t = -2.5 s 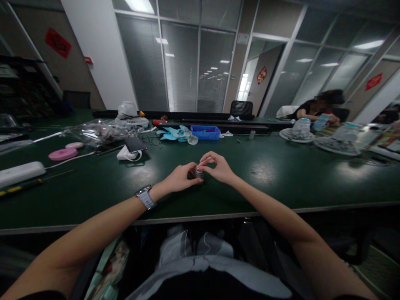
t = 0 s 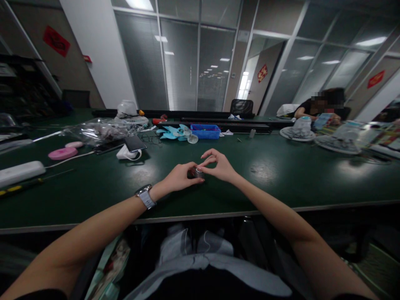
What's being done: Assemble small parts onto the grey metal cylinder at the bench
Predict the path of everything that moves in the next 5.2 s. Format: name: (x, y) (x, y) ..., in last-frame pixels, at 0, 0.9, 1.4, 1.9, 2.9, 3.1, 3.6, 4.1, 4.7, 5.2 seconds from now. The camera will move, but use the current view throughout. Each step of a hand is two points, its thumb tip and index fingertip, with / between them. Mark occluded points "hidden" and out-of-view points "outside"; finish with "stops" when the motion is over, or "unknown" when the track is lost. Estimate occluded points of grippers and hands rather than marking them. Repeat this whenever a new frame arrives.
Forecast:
right hand: (199, 170)/(203, 159) (209, 173)/(205, 160) (208, 176)/(207, 171) (198, 167)/(195, 165) (196, 168)/(197, 168) (196, 169)/(198, 168) (207, 170)/(205, 168) (209, 178)/(206, 174) (199, 167)/(195, 165) (196, 167)/(199, 167)

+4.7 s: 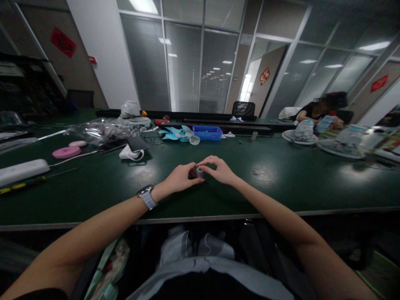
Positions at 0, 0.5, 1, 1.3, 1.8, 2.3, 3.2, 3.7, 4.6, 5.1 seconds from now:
right hand: (201, 168)/(197, 166) (199, 169)/(202, 169) (201, 169)/(200, 169) (203, 164)/(200, 164) (212, 179)/(207, 173) (206, 167)/(203, 165) (200, 169)/(198, 168) (201, 169)/(203, 170) stops

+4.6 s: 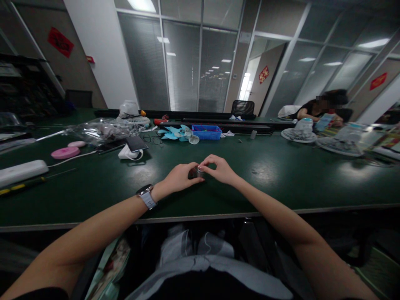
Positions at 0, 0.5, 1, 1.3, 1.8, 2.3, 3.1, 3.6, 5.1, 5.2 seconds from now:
right hand: (200, 168)/(200, 169) (202, 167)/(200, 168) (207, 161)/(205, 162) (206, 174)/(205, 174) (206, 176)/(203, 170) (202, 167)/(201, 163) (201, 168)/(199, 165) (200, 169)/(201, 165) (211, 179)/(207, 174) (210, 178)/(207, 175)

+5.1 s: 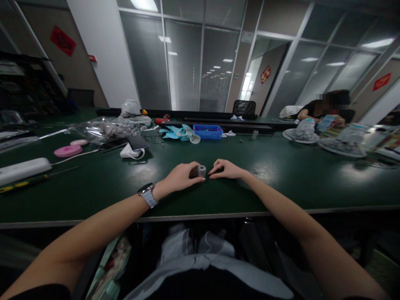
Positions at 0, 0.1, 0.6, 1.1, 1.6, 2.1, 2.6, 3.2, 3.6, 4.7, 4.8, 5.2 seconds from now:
right hand: (212, 178)/(209, 174) (211, 178)/(208, 174) (203, 166)/(199, 165) (199, 168)/(202, 168) (201, 168)/(200, 167) (206, 163)/(202, 162) (213, 178)/(209, 172) (205, 165)/(201, 164) (202, 168)/(199, 166) (201, 168)/(204, 168) (201, 168)/(203, 168) (202, 168)/(200, 167)

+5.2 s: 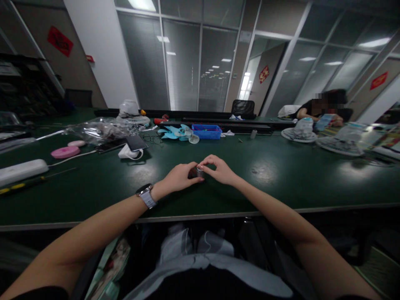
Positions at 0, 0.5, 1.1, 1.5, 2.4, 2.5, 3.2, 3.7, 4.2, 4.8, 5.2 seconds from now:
right hand: (201, 168)/(198, 167) (205, 162)/(202, 162) (212, 174)/(210, 172) (209, 169)/(207, 168) (200, 169)/(202, 167) (200, 168)/(202, 168) (202, 169)/(198, 167) (209, 169)/(205, 168) (211, 176)/(209, 172) (201, 168)/(197, 164) (201, 169)/(196, 166)

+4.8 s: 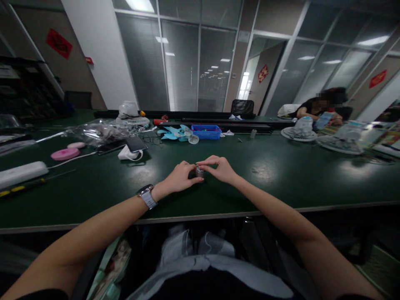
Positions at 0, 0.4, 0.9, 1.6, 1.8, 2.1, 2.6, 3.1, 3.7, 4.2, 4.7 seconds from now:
right hand: (201, 168)/(197, 164) (201, 169)/(195, 166) (199, 169)/(199, 164) (209, 164)/(206, 158) (211, 175)/(206, 169) (212, 179)/(205, 169) (207, 165)/(206, 158) (201, 169)/(199, 163) (199, 168)/(200, 163) (202, 168)/(201, 161) (211, 176)/(207, 170)

